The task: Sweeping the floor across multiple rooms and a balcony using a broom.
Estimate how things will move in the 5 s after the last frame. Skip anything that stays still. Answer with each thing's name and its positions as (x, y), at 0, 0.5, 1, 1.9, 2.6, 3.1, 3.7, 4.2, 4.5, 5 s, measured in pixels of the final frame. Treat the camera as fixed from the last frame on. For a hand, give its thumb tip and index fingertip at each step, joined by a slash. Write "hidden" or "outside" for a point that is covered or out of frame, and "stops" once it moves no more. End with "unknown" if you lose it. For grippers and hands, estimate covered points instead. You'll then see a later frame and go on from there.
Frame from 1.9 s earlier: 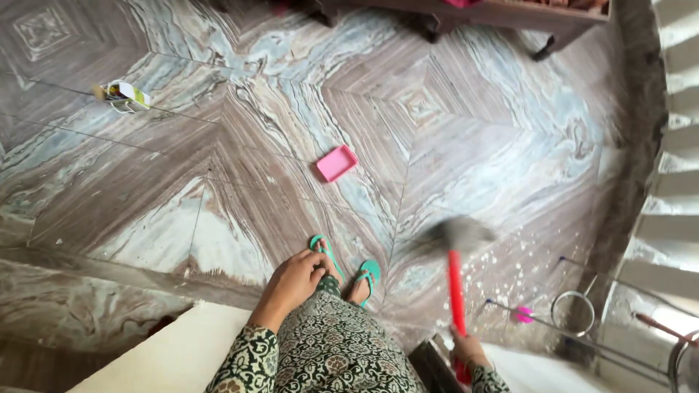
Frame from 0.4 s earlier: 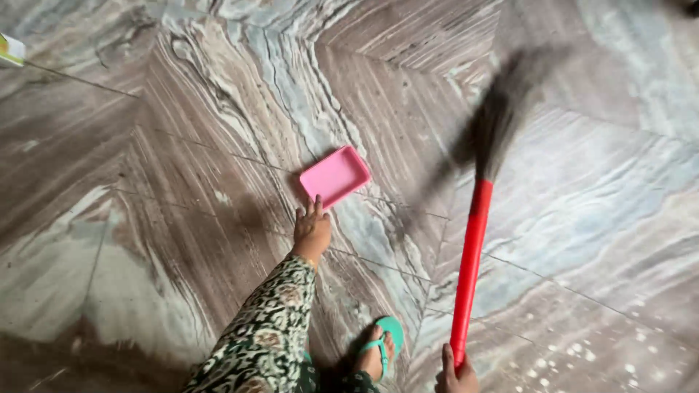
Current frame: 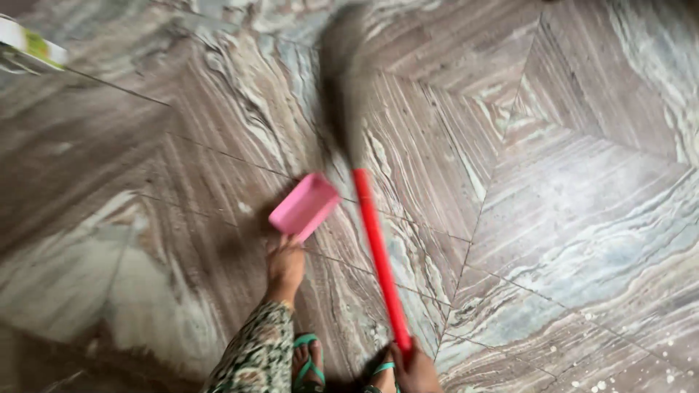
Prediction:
grass broom with red handle: (360, 177) (284, 189) (317, 247) (151, 239) (17, 209) (201, 141) (87, 196) outside (81, 178) (207, 90)
pink plastic tray: (305, 206) (148, 272) (26, 328) outside outside outside outside stops
left hand: (303, 261)/(298, 253) (212, 342)/(181, 309) (125, 392)/(102, 366) outside outside outside outside outside outside outside
right hand: (393, 346)/(405, 344) outside outside (239, 184)/(246, 155) (69, 151)/(75, 128) (163, 33)/(147, 41) (112, 91)/(100, 97) (45, 150)/(28, 134) (151, 101)/(133, 91) (250, 37)/(251, 27)

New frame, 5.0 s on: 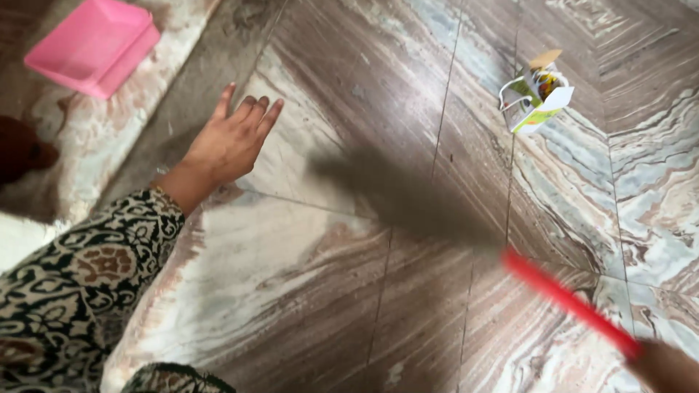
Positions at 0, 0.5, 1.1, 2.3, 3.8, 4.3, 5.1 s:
grass broom with red handle: (512, 261) (352, 242) (421, 144) (356, 210) hidden (579, 284) (401, 159)
small white and green carton with cables: (538, 98) (538, 98) (538, 98) (538, 98) (544, 94) (525, 96) outside
left hand: (249, 134)/(272, 96) (293, 153)/(317, 128) (288, 156)/(306, 130) (234, 121)/(234, 113) (538, 108)/(537, 98) (508, 101)/(517, 97) outside
right hand: (612, 337)/(624, 334) (447, 291)/(460, 277) (471, 242)/(488, 238) (465, 257)/(474, 235) unknown

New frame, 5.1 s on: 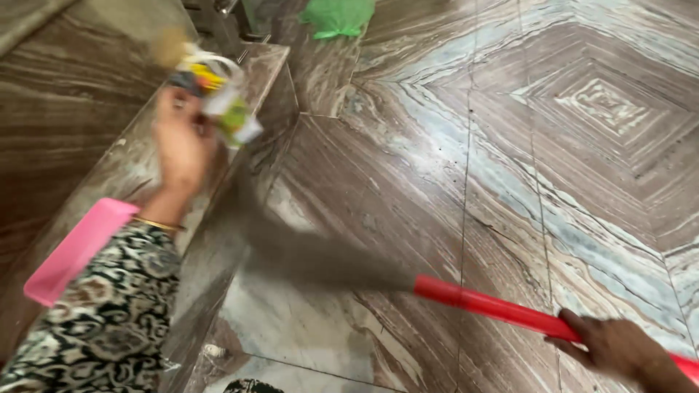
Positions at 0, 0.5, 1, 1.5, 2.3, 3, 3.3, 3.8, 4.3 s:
grass broom with red handle: (424, 287) (473, 157) (537, 286) (493, 162) (466, 339) outside outside outside outside
small white and green carton with cables: (215, 96) (107, 129) (193, 154) hidden hidden hidden hidden hidden hidden
left hand: (205, 121)/(204, 103) (182, 116)/(144, 85) (428, 274)/(421, 263) (516, 250)/(501, 243) (389, 322)/(402, 311) outside outside outside/(531, 386) (507, 376)/(513, 369)
right hand: (555, 344)/(557, 315) (547, 232)/(579, 234) outside (508, 312)/(522, 304) outside outside outside outside outside

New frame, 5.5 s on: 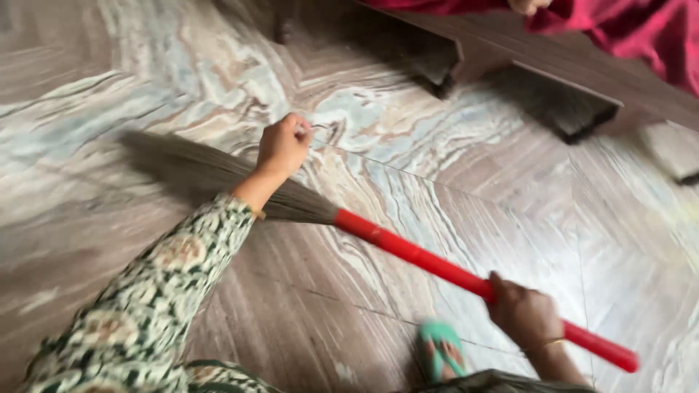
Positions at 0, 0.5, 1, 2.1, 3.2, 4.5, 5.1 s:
grass broom with red handle: (344, 221) hidden hidden (662, 138) (542, 218) (451, 185) outside
left hand: (311, 131)/(306, 127) (363, 185)/(365, 177) (513, 220)/(513, 212) (472, 230)/(467, 225) (488, 229)/(484, 228) (385, 249)/(369, 233) (40, 283)/(7, 295)

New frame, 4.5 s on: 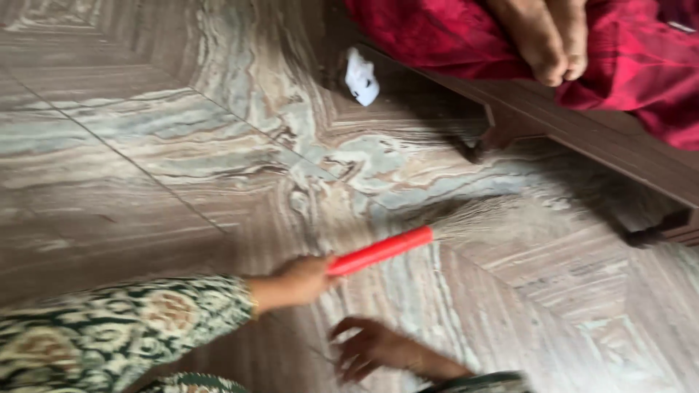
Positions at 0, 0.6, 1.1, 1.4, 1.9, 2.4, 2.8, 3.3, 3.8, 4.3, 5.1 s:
grass broom with red handle: (424, 235) (60, 99) (165, 291) outside (161, 196) (61, 57) (195, 92) (155, 59) (297, 153) (339, 125) (393, 90)
white face mask: (360, 76) (360, 76) (360, 76) (360, 76) (360, 76) (360, 76) (360, 76) (360, 76) (360, 76) (360, 76) (313, 39)
left hand: (336, 281)/(330, 262) (45, 218)/(23, 221) outside outside (75, 293)/(61, 276) (34, 158)/(14, 161) (157, 170)/(146, 164) (145, 168)/(139, 174) (249, 166)/(244, 150) (209, 146)/(200, 129) (184, 145)/(173, 129)
right hand: (341, 342)/(332, 335) (305, 273)/(306, 274) (293, 239)/(295, 244) (308, 256)/(315, 263) (182, 237)/(185, 232) (187, 201)/(190, 209) (260, 161)/(261, 168) (214, 109)/(209, 125) (349, 185)/(361, 175) unknown

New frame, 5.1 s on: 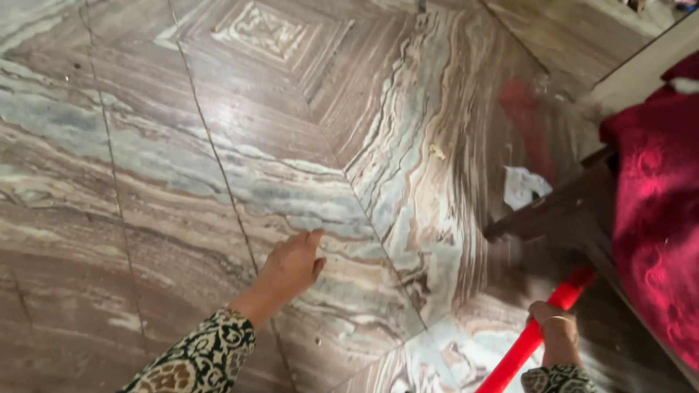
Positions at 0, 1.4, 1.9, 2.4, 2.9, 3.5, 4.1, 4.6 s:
grass broom with red handle: (581, 277) hidden (513, 195) (489, 179) (413, 191) (382, 132) stops
white face mask: (525, 188) hidden (368, 69) (368, 69) (368, 69) (222, 52) (161, 39) (164, 49)
red mesh strip: (526, 122) hidden (338, 27) (338, 27) (338, 27) (338, 27) (226, 43) (203, 78)
small cream toy figure: (437, 152) (437, 152) (437, 152) (437, 152) (437, 152) (282, 116) hidden hidden
left hand: (321, 259)/(319, 232) (211, 119)/(219, 117) (234, 106)/(234, 108) (237, 128)/(245, 119) (282, 136)/(286, 108) (205, 89)/(217, 63) (182, 104)/(173, 74) (177, 76)/(178, 61)

